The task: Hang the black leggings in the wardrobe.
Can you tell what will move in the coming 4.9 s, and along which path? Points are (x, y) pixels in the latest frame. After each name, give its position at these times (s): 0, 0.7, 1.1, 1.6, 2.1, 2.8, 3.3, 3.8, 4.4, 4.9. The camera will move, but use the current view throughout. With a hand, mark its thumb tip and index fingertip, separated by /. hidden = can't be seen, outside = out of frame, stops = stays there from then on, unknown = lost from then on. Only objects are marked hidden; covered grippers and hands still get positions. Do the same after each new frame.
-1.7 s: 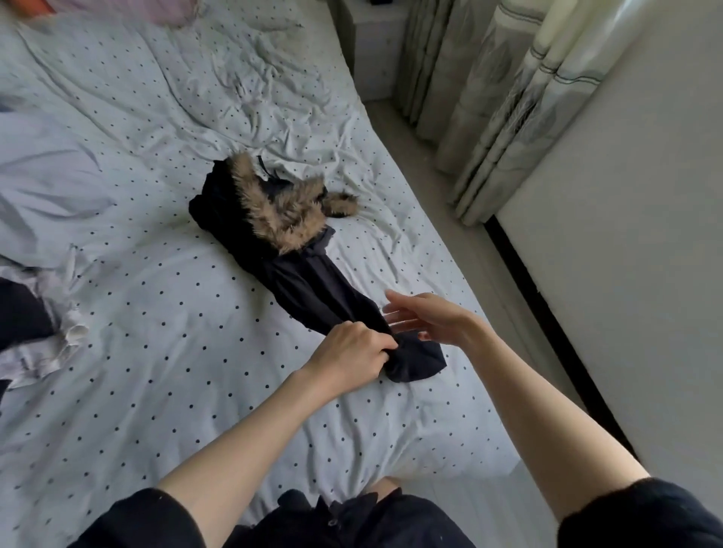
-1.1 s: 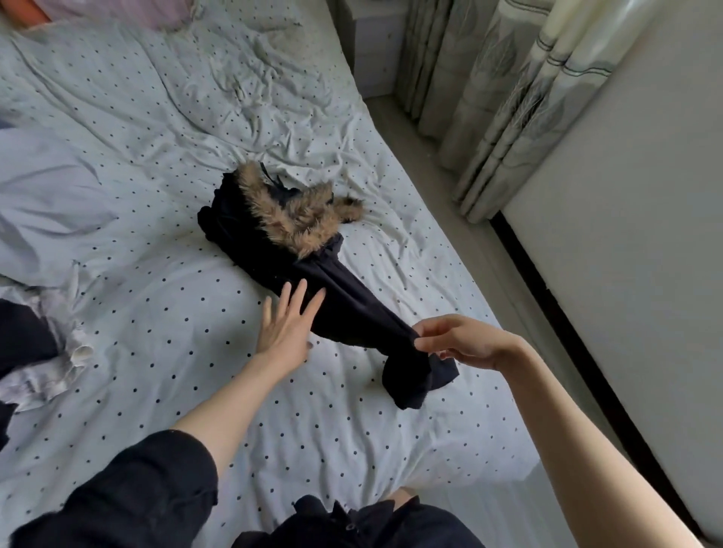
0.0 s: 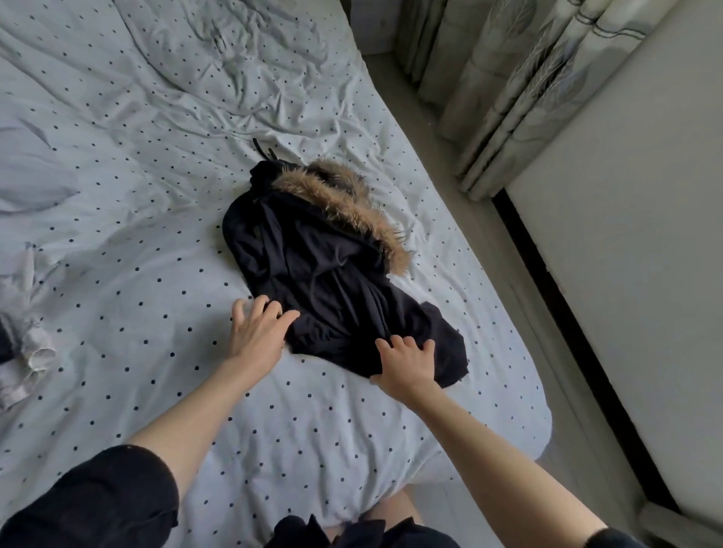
black leggings: (337, 292) (337, 295) (328, 281) (370, 335) (285, 135) outside hidden hidden hidden hidden
left hand: (273, 330)/(297, 302) (316, 330)/(322, 329) (269, 294)/(263, 295) (296, 201)/(312, 190) outside unknown
right hand: (372, 369)/(379, 340) (368, 346)/(378, 312) (339, 295)/(336, 296) (312, 236)/(307, 200) outside unknown

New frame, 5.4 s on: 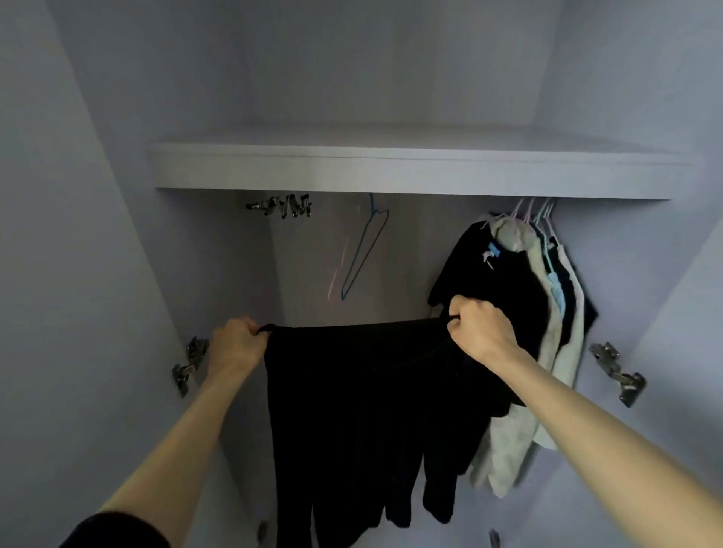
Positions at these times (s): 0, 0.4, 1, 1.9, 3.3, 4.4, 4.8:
black leggings: (367, 418) (353, 393) (308, 378) (351, 392) (394, 397) (385, 394) (346, 391)
blue hanger: (366, 246) (366, 246) (366, 250) (430, 289) (415, 342) (389, 310) (366, 309)
left hand: (265, 333)/(264, 340) (297, 326)/(296, 324) (297, 294)/(300, 296) (326, 319)/(327, 318) (340, 309)/(344, 309) (321, 309)/(321, 303) (291, 310)/(289, 304)
right hand: (460, 318)/(454, 314) (408, 329)/(402, 333) (358, 250)/(352, 248) (423, 297)/(428, 310) (444, 337)/(453, 357) (399, 309)/(399, 312) (433, 327)/(428, 323)

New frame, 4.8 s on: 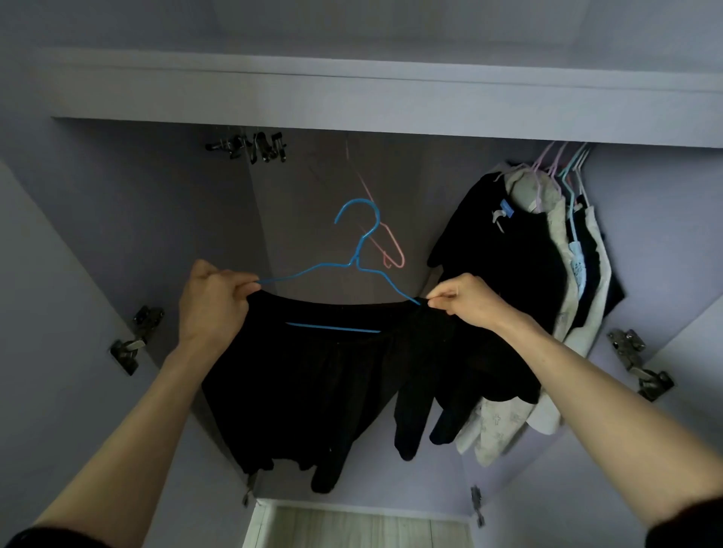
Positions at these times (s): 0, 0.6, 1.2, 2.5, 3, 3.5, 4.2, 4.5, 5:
black leggings: (316, 379) (345, 363) (356, 385) (411, 398) (451, 333) (468, 301) (473, 298) (462, 289) (462, 289)
blue hanger: (345, 282) (339, 260) (382, 277) (478, 314) (492, 231) (523, 198) (536, 189) (526, 181) hidden
left hand: (251, 282)/(250, 273) (249, 280)/(251, 274) (294, 282)/(297, 273) (380, 291)/(391, 269) (389, 197)/(446, 127) (403, 196)/(452, 123) (412, 209)/(445, 128) (456, 289)/(465, 242) outside
right hand: (427, 305)/(422, 299) (416, 280)/(416, 260) (407, 269)/(398, 278) (482, 300)/(478, 314) (479, 244)/(470, 232) (517, 190)/(506, 184) (527, 198)/(535, 172) (546, 287)/(539, 278) outside

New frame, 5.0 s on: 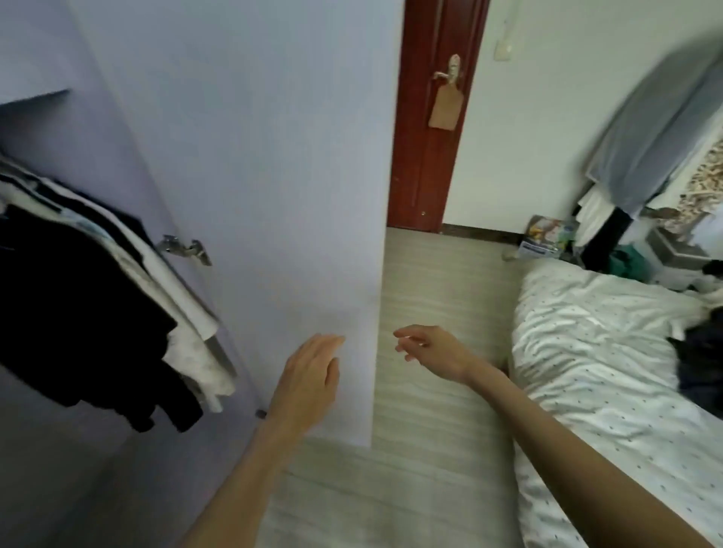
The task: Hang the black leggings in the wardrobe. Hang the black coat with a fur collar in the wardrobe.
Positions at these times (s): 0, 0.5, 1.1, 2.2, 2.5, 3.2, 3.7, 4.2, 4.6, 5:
black coat with fur collar: hidden outside outside outside outside outside outside outside (563, 423) (313, 405)
left hand: (331, 354)/(337, 333) outside outside outside outside outside outside outside (524, 319)/(529, 325) (258, 400)/(245, 397)
right hand: (397, 338)/(390, 334) outside outside outside unknown

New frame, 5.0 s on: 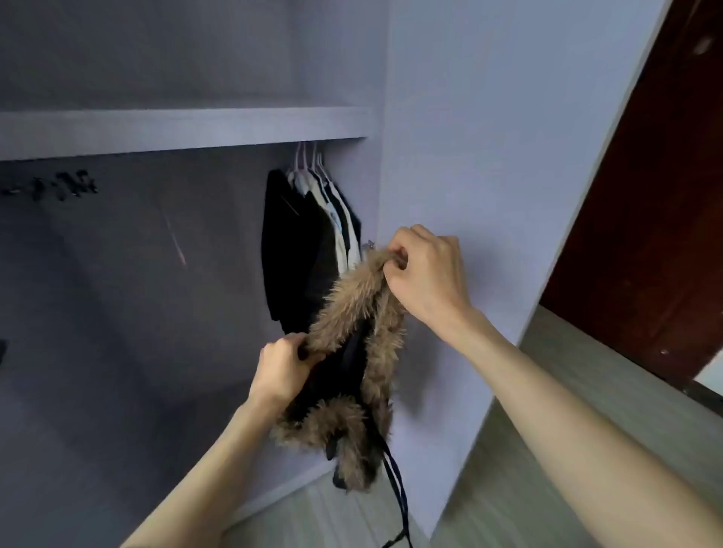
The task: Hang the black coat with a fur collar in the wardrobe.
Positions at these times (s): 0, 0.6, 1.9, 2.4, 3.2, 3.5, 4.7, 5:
black coat with fur collar: (345, 373) (243, 356) (73, 331) (70, 334) (97, 321) (95, 336) (179, 312) (177, 324)
pink hanger: (173, 237) (173, 237) (125, 213) (123, 220) (123, 210) (170, 259) (194, 256) (182, 256)
left hand: (319, 352)/(315, 346) (202, 263)/(215, 260) (43, 271)/(42, 267) (28, 283)/(27, 282) (50, 278)/(47, 277) (54, 286)/(54, 285) (111, 246)/(122, 238) (55, 274)/(64, 265)
right hand: (399, 257)/(391, 252) (238, 289)/(239, 286) (116, 221)/(133, 226) (120, 203)/(114, 208) (125, 191)/(113, 183) (170, 259)/(162, 257) (225, 259)/(240, 266) (219, 243)/(238, 257)

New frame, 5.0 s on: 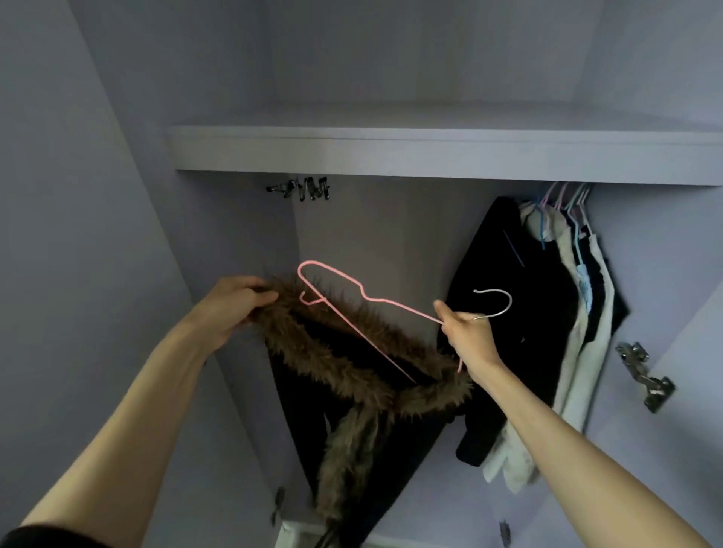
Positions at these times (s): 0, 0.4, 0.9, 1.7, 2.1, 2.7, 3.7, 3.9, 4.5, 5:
black coat with fur collar: (356, 395) (370, 375) (373, 408) (358, 406) (365, 396) (363, 418) (389, 431) (415, 424) (446, 406) (452, 422)
pink hanger: (390, 322) (393, 329) (384, 331) (370, 321) (355, 329) (384, 341) (405, 350) (416, 337) (455, 329) (470, 340)
left hand: (276, 297)/(285, 291) (288, 297)/(290, 303) (321, 302)/(324, 296) (308, 305)/(314, 299) (294, 327)/(302, 329) (306, 349)/(324, 331) (353, 344)/(355, 325) (347, 352)/(312, 330) (388, 322)/(382, 297) (395, 337)/(413, 333)
right hand: (434, 301)/(451, 332) (391, 296)/(425, 321) (377, 311)/(378, 326) (439, 348)/(436, 332) (472, 284)/(470, 279) (445, 362)/(438, 338) (413, 318)/(411, 339) (421, 305)/(422, 326) (467, 302)/(469, 318) (478, 331)/(472, 329)

